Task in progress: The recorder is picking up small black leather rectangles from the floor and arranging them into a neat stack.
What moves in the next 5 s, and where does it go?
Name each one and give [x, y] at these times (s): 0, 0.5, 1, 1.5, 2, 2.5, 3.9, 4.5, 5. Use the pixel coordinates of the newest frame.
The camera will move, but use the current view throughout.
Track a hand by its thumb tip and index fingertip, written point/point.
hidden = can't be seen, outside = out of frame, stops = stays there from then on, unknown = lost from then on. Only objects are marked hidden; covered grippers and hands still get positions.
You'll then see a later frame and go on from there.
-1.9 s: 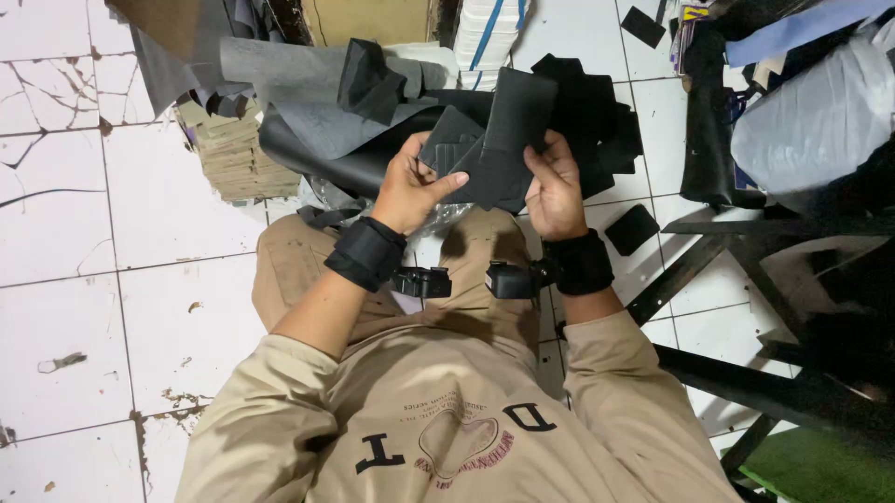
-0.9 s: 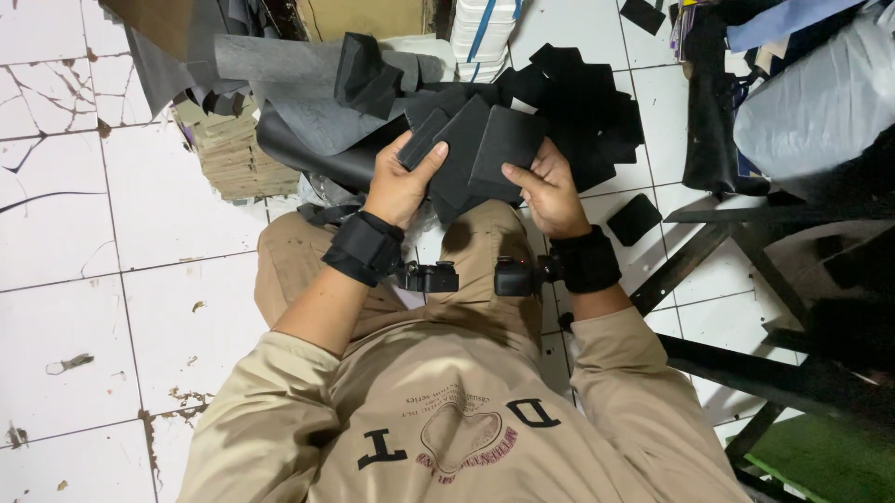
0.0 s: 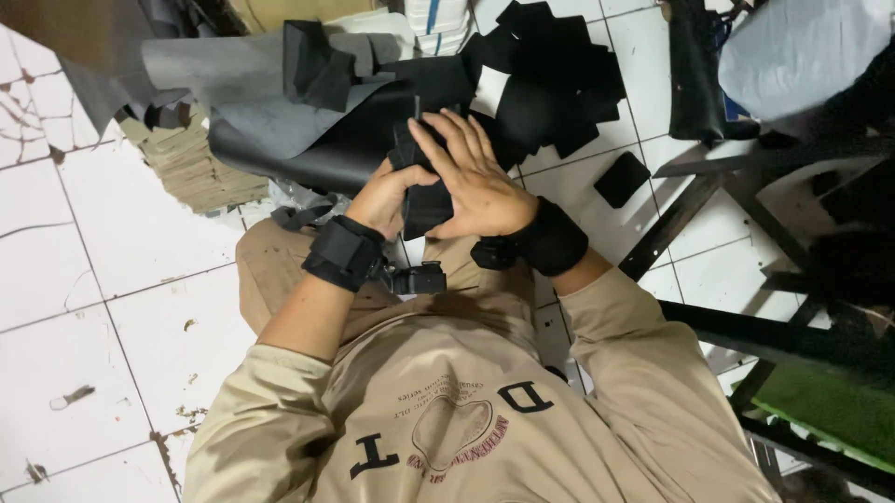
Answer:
bunch of black leather rectangles: [421, 189] [425, 172] [413, 152] [411, 129] [399, 148] [423, 172] [418, 148] [479, 141] [664, 188]
white-backed leather rectangle: [488, 91] [488, 91] [488, 91] [505, 66] [442, 182] hidden hidden hidden hidden
left hand: [431, 175]/[442, 149] [438, 184]/[446, 159] [438, 156]/[436, 96] [454, 130]/[401, 63] [431, 157]/[377, 92] [455, 185]/[413, 116] [453, 157]/[411, 98] [474, 169]/[425, 89] [418, 159]/[394, 110]
right hand: [431, 239]/[417, 122] [446, 220]/[446, 110] [505, 107]/[518, 45] [523, 72]/[534, 66] [435, 192]/[442, 175] [417, 255]/[418, 120] [434, 203]/[441, 136] [493, 173]/[511, 122] [644, 186]/[686, 189]

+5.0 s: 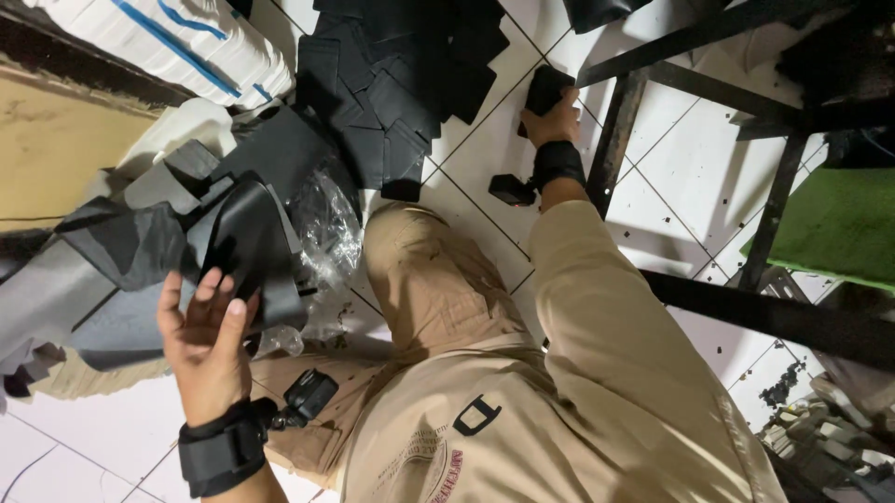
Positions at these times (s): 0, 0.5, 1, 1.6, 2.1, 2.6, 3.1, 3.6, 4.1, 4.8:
bunch of black leather rectangles: [547, 92] [545, 98] [537, 86] [530, 111] stops
bunch of black leather rectangles: hidden hidden hidden [400, 124] [416, 136] [374, 169] [323, 236] [319, 255] [309, 269] [308, 284]
left hand: [238, 308]/[180, 275] [237, 297]/[184, 267] [229, 305]/[171, 276] [226, 315]/[171, 289] [238, 316]/[183, 289] [339, 262]/[296, 229] [347, 286]/[312, 250] [330, 299]/[304, 261] [301, 291]/[297, 266] [308, 293]/[293, 271]
right hand: [521, 112]/[565, 88] [522, 120]/[568, 93] [503, 97]/[563, 64] [396, 112]/[420, 113] [410, 125]/[420, 98] [395, 183]/[381, 145] [350, 247]/[328, 234] [358, 235]/[336, 218] [339, 241]/[314, 205] [326, 285]/[298, 249]

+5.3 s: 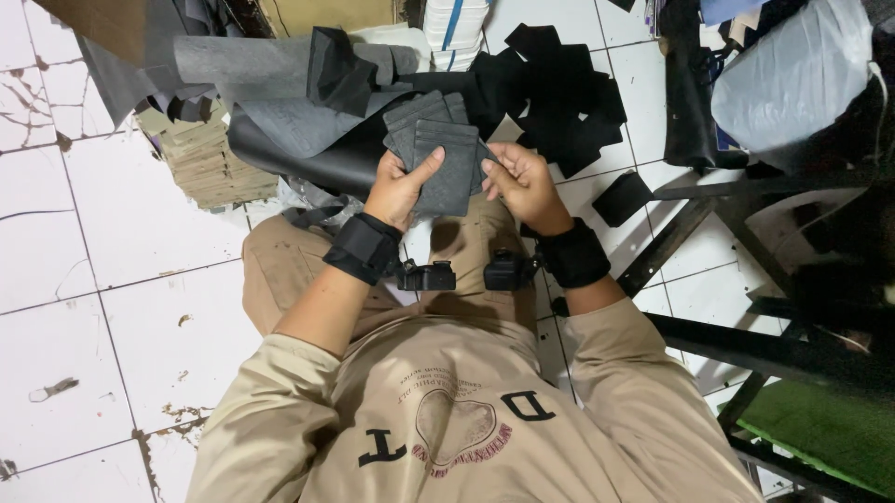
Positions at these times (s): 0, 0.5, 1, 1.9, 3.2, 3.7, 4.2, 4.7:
bunch of black leather rectangles: [436, 151] [459, 164] [448, 159] [434, 175] [446, 166] [607, 146] [651, 204] [668, 203]
left hand: [437, 152]/[439, 138] [459, 173]/[464, 155] [449, 153]/[448, 132] [437, 176]/[455, 152] [455, 162]/[451, 138] [432, 166]/[409, 103] [371, 159]/[349, 115] [382, 155]/[363, 113]
right hand: [486, 166]/[478, 150] [498, 128]/[487, 121] [454, 182]/[480, 106] [442, 233]/[454, 117] [431, 218]/[469, 118] [581, 152]/[647, 135] [637, 203]/[701, 197] [616, 186]/[662, 171]

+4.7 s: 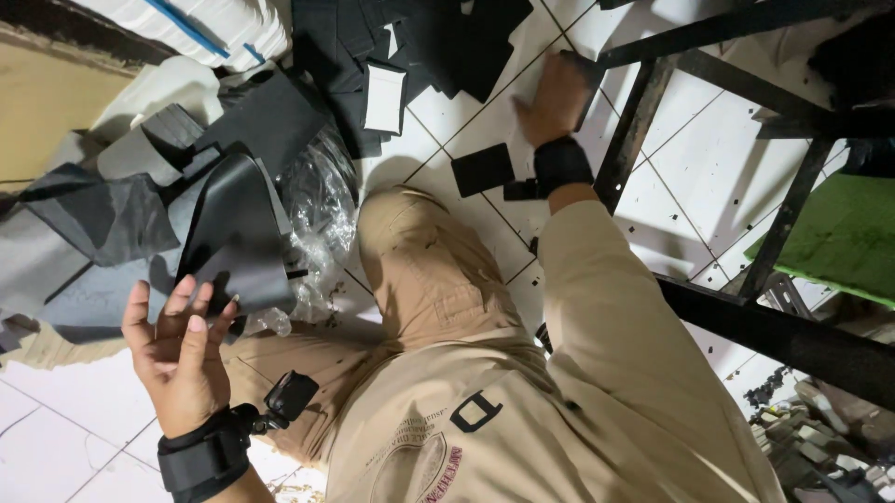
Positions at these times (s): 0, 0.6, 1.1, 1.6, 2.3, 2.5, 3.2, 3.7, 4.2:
bunch of black leather rectangles: [580, 81] [561, 108] stops
single black leather rectangle: [482, 169] [485, 178] [446, 29] hidden hidden hidden hidden hidden hidden
bunch of black leather rectangles: hidden hidden hidden outside [422, 76] [428, 102] [362, 208] [343, 251] [354, 250]
left hand: [196, 320]/[144, 286] [189, 334]/[140, 306] [189, 317]/[147, 292] [193, 306]/[157, 287] [197, 315]/[159, 292] [200, 319]/[161, 296] [377, 256]/[349, 220] [335, 266]/[318, 247] [370, 269]/[346, 236]
right hand: [512, 97]/[554, 51] [493, 190]/[495, 155] [428, 24]/[451, 9] [393, 30]/outside [397, 91]/[413, 60] [420, 93]/[425, 70] [380, 222]/[369, 175] [426, 190]/[418, 162] [383, 276]/[363, 232]

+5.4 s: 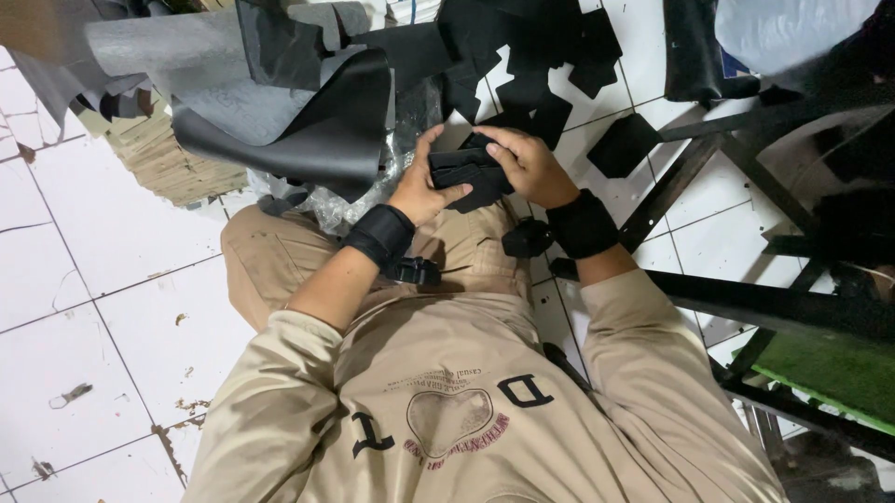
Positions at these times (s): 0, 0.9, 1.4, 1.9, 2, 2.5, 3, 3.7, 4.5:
bunch of black leather rectangles: [470, 173] [474, 181] [470, 173] [478, 182] [479, 182] [473, 187] [484, 179] [476, 185] [639, 132]
left hand: [469, 189]/[444, 125] [473, 204]/[458, 158] [473, 203]/[457, 147] [453, 191]/[450, 180] [449, 190]/[444, 184] [442, 183]/[442, 185] [468, 171]/[441, 110] [470, 213]/[465, 158] [407, 176]/[403, 140]
right hand: [491, 147]/[478, 130] [507, 156]/[489, 147] [480, 191]/[483, 145] [491, 187]/[487, 161] [488, 189]/[486, 163] [487, 193]/[486, 171] [491, 188]/[490, 162] [478, 209]/[487, 144] [637, 132]/[656, 128]

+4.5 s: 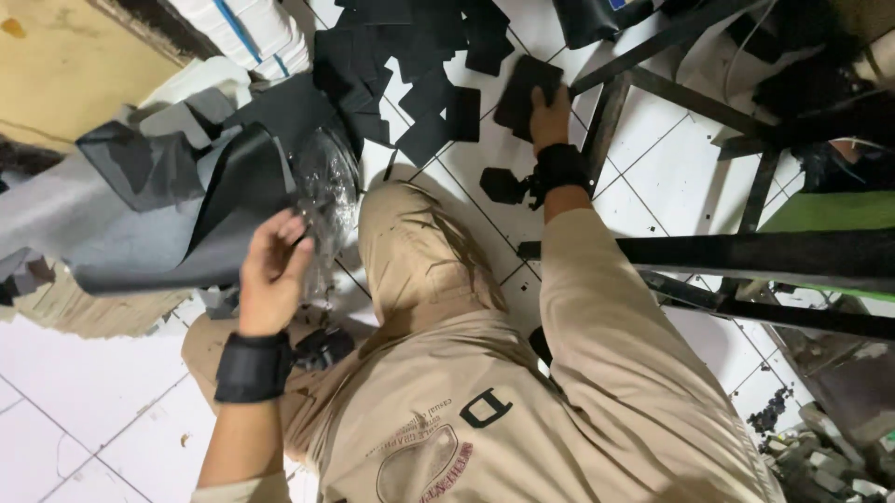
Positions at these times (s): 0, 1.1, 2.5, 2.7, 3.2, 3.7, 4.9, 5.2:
bunch of black leather rectangles: [530, 92] [558, 113] stops
few black leather rectangles: [424, 138] [424, 138] [418, 151] [421, 154] [420, 143] [396, 168] [383, 133] [377, 143]
left hand: [311, 248]/[292, 216] [265, 255]/[249, 245] [271, 264]/[259, 256] [271, 264]/[260, 257] [272, 263]/[260, 256] [276, 263]/[264, 256] [294, 180]/[308, 176] [280, 176]/[301, 160]
right hand: [533, 88]/[550, 75] [469, 111]/[493, 75] [429, 184]/[432, 119] [431, 187]/[448, 128] [426, 145]/[435, 126] [404, 173]/[403, 149] [391, 130]/[386, 115] [381, 140]/[385, 111]

